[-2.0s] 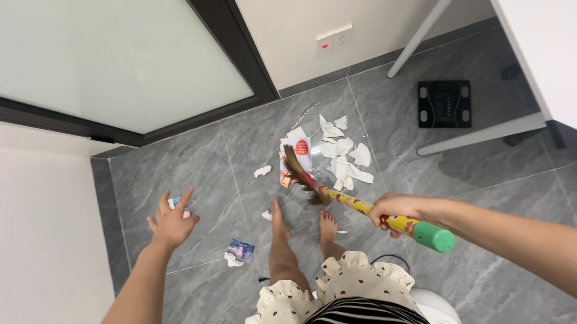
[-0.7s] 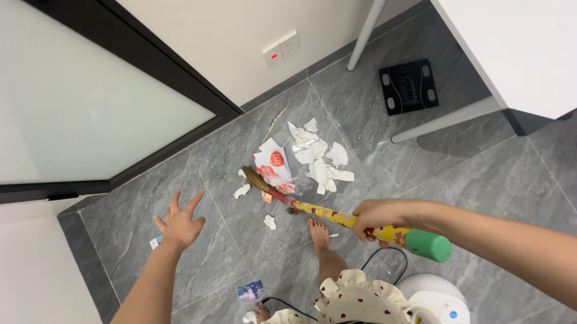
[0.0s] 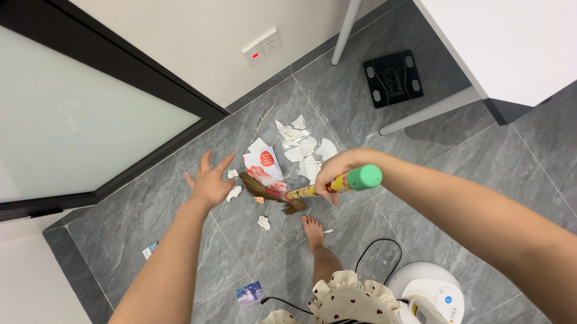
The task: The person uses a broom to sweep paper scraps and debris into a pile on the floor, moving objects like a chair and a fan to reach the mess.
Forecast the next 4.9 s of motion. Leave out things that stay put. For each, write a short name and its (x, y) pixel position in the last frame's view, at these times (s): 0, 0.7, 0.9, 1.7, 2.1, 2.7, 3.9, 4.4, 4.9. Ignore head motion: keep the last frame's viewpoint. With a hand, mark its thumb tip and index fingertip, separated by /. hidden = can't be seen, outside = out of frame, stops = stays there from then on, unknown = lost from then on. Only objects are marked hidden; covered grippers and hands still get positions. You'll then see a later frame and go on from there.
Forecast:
broom with yellow floral handle: (307, 192) (308, 184) (308, 180) (313, 173) (311, 176) (314, 194) (318, 279) (290, 223) (299, 226)
left hand: (232, 186)/(232, 156) (225, 214)/(220, 190) (224, 217)/(220, 192) (222, 208)/(221, 183) (218, 209)/(219, 184) (211, 231)/(209, 206) (193, 261)/(186, 235) (196, 233)/(191, 206) (209, 227)/(205, 197)
right hand: (327, 198)/(329, 201) (330, 185)/(333, 187) (331, 184)/(335, 185) (333, 179)/(338, 183) (331, 181)/(335, 185) (341, 204)/(343, 207) (351, 277)/(355, 275) (320, 234)/(322, 226) (331, 238)/(337, 233)

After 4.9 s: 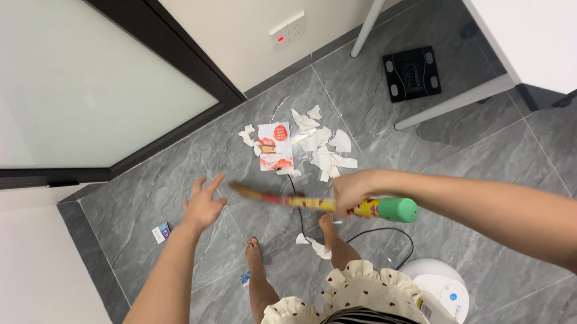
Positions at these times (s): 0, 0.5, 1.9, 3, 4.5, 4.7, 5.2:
broom with yellow floral handle: (316, 203) (317, 208) (316, 300) (323, 251) (320, 293) (300, 282) (250, 209)
left hand: (225, 201)/(222, 171) (218, 205)/(218, 179) (175, 150)/(191, 129) (159, 163)/(174, 143) (209, 146)/(229, 128) (213, 148)/(234, 127) (245, 171)/(251, 150)
right hand: (348, 216)/(354, 213) (352, 224)/(354, 220) outside (327, 287)/(328, 285) outside (294, 296)/(297, 301) (252, 228)/(251, 234)

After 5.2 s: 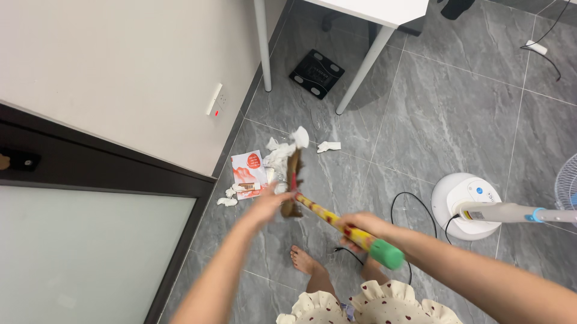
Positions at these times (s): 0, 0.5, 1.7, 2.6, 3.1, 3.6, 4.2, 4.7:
broom with yellow floral handle: (323, 213) (301, 171) (330, 142) (302, 141) (310, 121) (324, 114) (314, 128) (295, 111)
left hand: (292, 194)/(277, 181) (303, 176)/(300, 176) (320, 150)/(326, 150) (297, 156)/(302, 154) (307, 119)/(313, 118) (167, 158)/(112, 160) (158, 181)/(124, 193) (151, 198)/(100, 212)
right hand: (338, 223)/(341, 230) (373, 118)/(374, 130) (420, 47)/(415, 55) (377, 64)/(350, 36) (319, 95)/(331, 105) (337, 106)/(338, 109) (320, 123)/(318, 125) (292, 93)/(293, 97)

